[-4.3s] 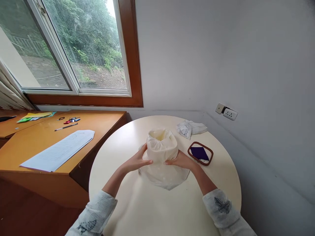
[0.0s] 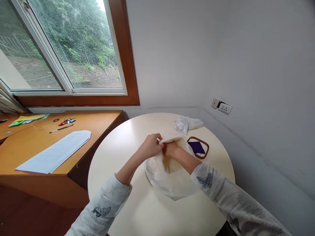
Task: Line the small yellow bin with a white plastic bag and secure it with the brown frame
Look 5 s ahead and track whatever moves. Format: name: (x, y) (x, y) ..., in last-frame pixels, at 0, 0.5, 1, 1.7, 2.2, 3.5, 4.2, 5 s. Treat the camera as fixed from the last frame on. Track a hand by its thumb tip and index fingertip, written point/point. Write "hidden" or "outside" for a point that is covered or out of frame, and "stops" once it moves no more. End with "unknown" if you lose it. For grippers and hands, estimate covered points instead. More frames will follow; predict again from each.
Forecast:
small yellow bin: (172, 159) (171, 154) (168, 151) (156, 137) stops
white plastic bag: (170, 170) (169, 170) (167, 167) (161, 161) (164, 157) (163, 153) stops
brown square frame: (198, 147) (198, 147) (198, 147) (198, 147) (198, 147) (181, 114) (186, 117) (201, 126)
left hand: (161, 145)/(163, 143) (159, 141)/(160, 140) (155, 139)/(157, 140) (149, 128)/(149, 130) (154, 159)/(138, 137) (147, 149)/(144, 143) stops

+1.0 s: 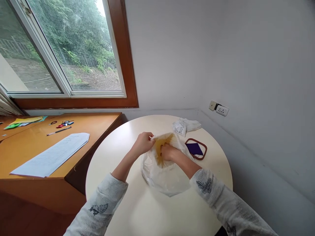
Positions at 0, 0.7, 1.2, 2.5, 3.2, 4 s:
small yellow bin: (165, 152) (153, 139) stops
white plastic bag: (165, 168) (158, 163) (162, 159) (161, 155) stops
brown square frame: (196, 149) (196, 149) (196, 149) (178, 116) (183, 119) (197, 128)
left hand: (153, 141)/(155, 142) (147, 130)/(147, 132) (152, 161)/(136, 139) (145, 151)/(142, 145) stops

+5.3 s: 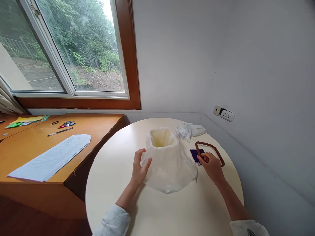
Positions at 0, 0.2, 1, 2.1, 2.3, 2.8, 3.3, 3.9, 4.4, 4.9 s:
small yellow bin: (162, 144) (162, 144) (162, 144) (162, 144) (162, 144) (162, 144) (162, 144) (162, 144) (164, 149) (167, 153)
white plastic bag: (168, 162) (168, 162) (165, 162) (162, 146) (159, 139) (145, 133) (137, 145) (130, 156) stops
brown square frame: (210, 154) (207, 157) (207, 161) (207, 161) (207, 161) (207, 161) (207, 161) (207, 161) (205, 160) (210, 146)
right hand: (198, 156)/(201, 159) (197, 157)/(200, 158) (183, 150)/(181, 142) (181, 128)/(180, 128) (181, 126)/(180, 125) (154, 139)/(146, 134) (164, 155)/(163, 150) (196, 151)/(193, 150) (194, 162)/(195, 163) (207, 151)/(206, 153)

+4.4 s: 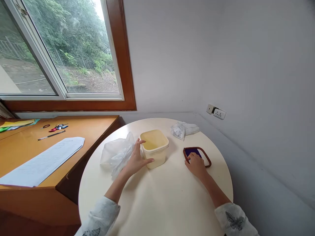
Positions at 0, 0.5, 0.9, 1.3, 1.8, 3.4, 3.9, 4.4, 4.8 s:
small yellow bin: (155, 147) (156, 150) (157, 156) (157, 161) (153, 164) (163, 160) (162, 161) (163, 160) (164, 161)
brown square frame: (197, 157) (202, 143) (200, 144) (197, 149) (173, 152) stops
purple cloth: (192, 153) (192, 153) (192, 153) (185, 155) (181, 156) (150, 169) (152, 153) (152, 172) (157, 180)
left hand: (153, 158)/(146, 142) (152, 165)/(144, 156) (152, 173)/(145, 164) (151, 176)/(145, 170) (149, 180)/(141, 174) (156, 182)/(155, 156) (156, 180)/(147, 151) (160, 183)/(147, 150) (162, 182)/(151, 151)
right hand: (187, 160)/(188, 160) (200, 149)/(199, 150) (191, 154)/(192, 150) (187, 155)/(186, 155) (190, 147)/(188, 150) (160, 177)/(158, 177) (159, 167)/(154, 160) (156, 174)/(152, 175) (165, 177)/(162, 182)

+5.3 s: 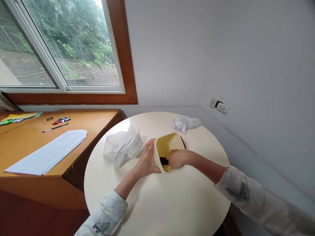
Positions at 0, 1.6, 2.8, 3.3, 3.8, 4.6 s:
small yellow bin: (170, 151) (169, 152) (161, 147) (165, 148) (165, 149) (164, 143)
purple cloth: (164, 161) (161, 154) (155, 161) (159, 160) (165, 158) (155, 154)
left hand: (161, 170)/(155, 140) (165, 168)/(158, 145) (158, 160)/(144, 143) (159, 165)/(150, 142) (159, 164)/(149, 142) (162, 160)/(146, 144)
right hand: (172, 165)/(173, 168) (164, 162)/(165, 162) (155, 164)/(152, 164) (158, 163)/(158, 165) (170, 162)/(168, 164) (153, 157)/(153, 156)

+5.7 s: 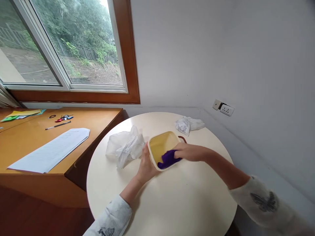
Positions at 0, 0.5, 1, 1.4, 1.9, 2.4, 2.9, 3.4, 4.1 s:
small yellow bin: (164, 149) (164, 147) (164, 142) (164, 149) (160, 148) (159, 142) (158, 137) stops
brown square frame: (182, 140) (182, 140) (182, 140) (182, 140) (182, 140) (179, 145) (192, 157) (182, 169) (177, 176)
purple cloth: (168, 159) (169, 127) (150, 159) (182, 128) (180, 147) (179, 159) (182, 169) (176, 190) (188, 146)
left hand: (166, 165)/(148, 142) (164, 162)/(146, 140) (162, 158)/(152, 141) (164, 161)/(150, 137) (162, 159)/(146, 137) unknown
right hand: (174, 155)/(171, 161) (173, 130)/(170, 132) (156, 157)/(145, 160) (186, 126)/(178, 127) (187, 151)/(178, 141) (183, 153)/(179, 158) (189, 170)/(182, 169) (186, 191)/(174, 186) (191, 149)/(186, 148)

